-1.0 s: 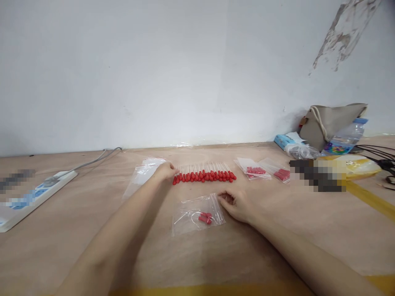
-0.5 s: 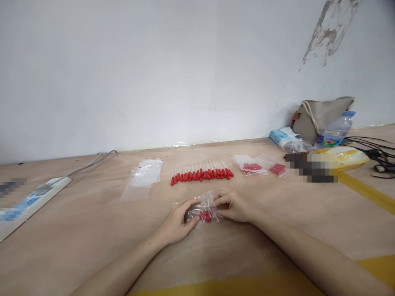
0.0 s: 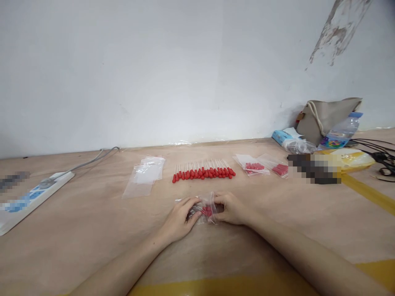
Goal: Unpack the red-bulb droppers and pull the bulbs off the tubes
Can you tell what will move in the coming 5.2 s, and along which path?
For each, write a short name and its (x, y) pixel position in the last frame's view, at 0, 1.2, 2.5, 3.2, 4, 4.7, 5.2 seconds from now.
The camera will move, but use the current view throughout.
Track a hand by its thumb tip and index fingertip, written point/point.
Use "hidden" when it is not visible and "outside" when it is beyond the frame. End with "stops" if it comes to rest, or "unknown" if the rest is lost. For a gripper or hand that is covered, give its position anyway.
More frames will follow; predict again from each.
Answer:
clear zip bag: (201, 210) (205, 209) (206, 209) (196, 214) (198, 212) (195, 217) (140, 178)
red-bulb droppers: (207, 211) (219, 203) (232, 172) (191, 191) (176, 176) stops
left hand: (200, 212)/(203, 201) (201, 218)/(204, 201) (204, 223)/(212, 212) (194, 182)/(189, 178) (189, 167)/(182, 164) (198, 205)/(194, 200) (136, 178)/(128, 177)
right hand: (211, 219)/(207, 211) (219, 201)/(218, 200) (235, 177)/(233, 172) (209, 213)/(204, 203) (214, 213)/(210, 210) (213, 212)/(209, 206) (253, 171)/(253, 166)

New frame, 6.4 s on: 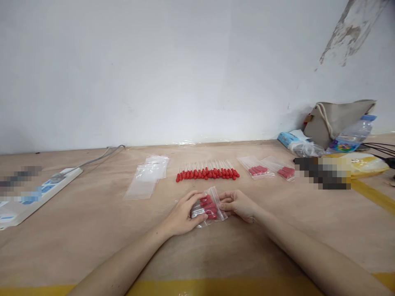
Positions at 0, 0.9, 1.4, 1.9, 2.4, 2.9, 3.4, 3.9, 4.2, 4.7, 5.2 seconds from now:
clear zip bag: (206, 208) (202, 213) (203, 212) (197, 214) (202, 206) (202, 202) stops
red-bulb droppers: hidden hidden hidden hidden hidden (210, 198) (222, 190) (249, 164) (243, 170) (242, 174) (242, 174)
left hand: (206, 214)/(209, 196) (209, 202)/(214, 204) (209, 203)/(212, 203) (206, 199)/(208, 201) (199, 215)/(202, 196) (201, 211)/(203, 194) stops
right hand: (217, 207)/(214, 202) (216, 207)/(215, 204) (216, 204)/(210, 207) (218, 208)/(214, 212) (210, 203)/(208, 205) (208, 203)/(206, 198) (225, 190)/(222, 185) (248, 166)/(248, 162) (244, 173)/(239, 169) (244, 172)/(243, 166) (214, 203)/(209, 196)

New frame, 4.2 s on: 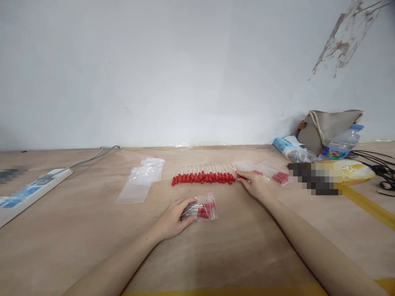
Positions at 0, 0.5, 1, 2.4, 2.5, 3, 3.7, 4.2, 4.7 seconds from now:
red-bulb droppers: hidden hidden (206, 207) (219, 201) (220, 201) (239, 184) (234, 172) (235, 176) (237, 178)
right hand: (240, 178)/(235, 173) (240, 177)/(239, 171) (210, 208)/(205, 201) (225, 205)/(219, 198) (224, 205)/(218, 199) (242, 184)/(240, 179) (231, 171)/(232, 168) (228, 174)/(232, 172) (217, 204)/(215, 205)

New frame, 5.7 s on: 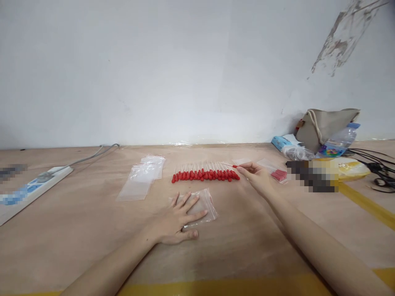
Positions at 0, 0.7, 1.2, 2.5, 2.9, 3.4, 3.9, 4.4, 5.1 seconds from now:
clear zip bag: (198, 209) (195, 209) (194, 212) (136, 186) stops
clear zip bag: (250, 168) (250, 168) (250, 168) (236, 201) (211, 238) (207, 208) (212, 199) stops
red-bulb dropper: (236, 167) (237, 175) (237, 175) hidden hidden hidden hidden hidden hidden
left hand: (197, 235)/(207, 211) (198, 238)/(206, 212) (187, 203)/(186, 194) (173, 186)/(171, 186) (200, 209)/(199, 196) (195, 205)/(192, 200) (203, 200)/(198, 205) (202, 201)/(197, 207) (199, 203)/(194, 206)
right hand: (238, 168)/(238, 167) (207, 208)/(201, 197) (217, 208)/(210, 199) (245, 172)/(244, 180) (195, 201)/(199, 205) (212, 226)/(210, 204) (209, 207)/(214, 203) (200, 207)/(204, 209) (208, 198)/(209, 205)

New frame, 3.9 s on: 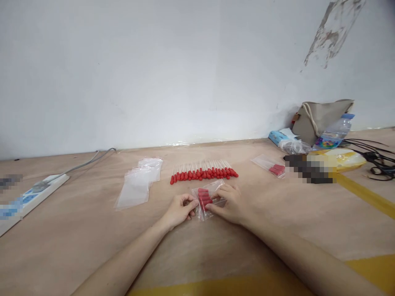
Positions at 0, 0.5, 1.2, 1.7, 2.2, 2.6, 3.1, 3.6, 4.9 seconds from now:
red-bulb droppers: hidden hidden hidden hidden hidden hidden (202, 202) (200, 203) (172, 207)
left hand: (202, 201)/(197, 206) (201, 201)/(197, 208) (198, 203)/(194, 207) (193, 200)/(198, 202) (202, 207)/(202, 203) (200, 208)/(203, 203) (199, 208)/(202, 207) (199, 207)/(200, 202) (176, 211)/(175, 209)
right hand: (209, 206)/(214, 202) (199, 207)/(204, 209) (207, 198)/(209, 205) (214, 193)/(216, 198) (218, 203)/(218, 197) stops

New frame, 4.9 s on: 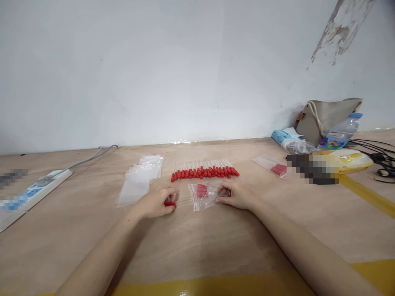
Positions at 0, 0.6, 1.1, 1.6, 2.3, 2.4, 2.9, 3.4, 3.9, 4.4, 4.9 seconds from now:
red-bulb droppers: (172, 204) (150, 173) (168, 174) (168, 175) (168, 175) (168, 175) (168, 175) (168, 175) (168, 175) hidden hidden
red-bulb droppers: hidden hidden hidden hidden (201, 193) (201, 194) (200, 198) (176, 185) (160, 166) (166, 176) (165, 176)
left hand: (175, 208)/(175, 206) (158, 174)/(157, 173) (171, 167)/(167, 170) (175, 186)/(176, 184) (199, 200)/(200, 190) (199, 200)/(199, 193) (201, 200)/(203, 195) (175, 187)/(175, 184) (161, 168)/(161, 166) (175, 177)/(175, 176) (197, 198)/(199, 196)

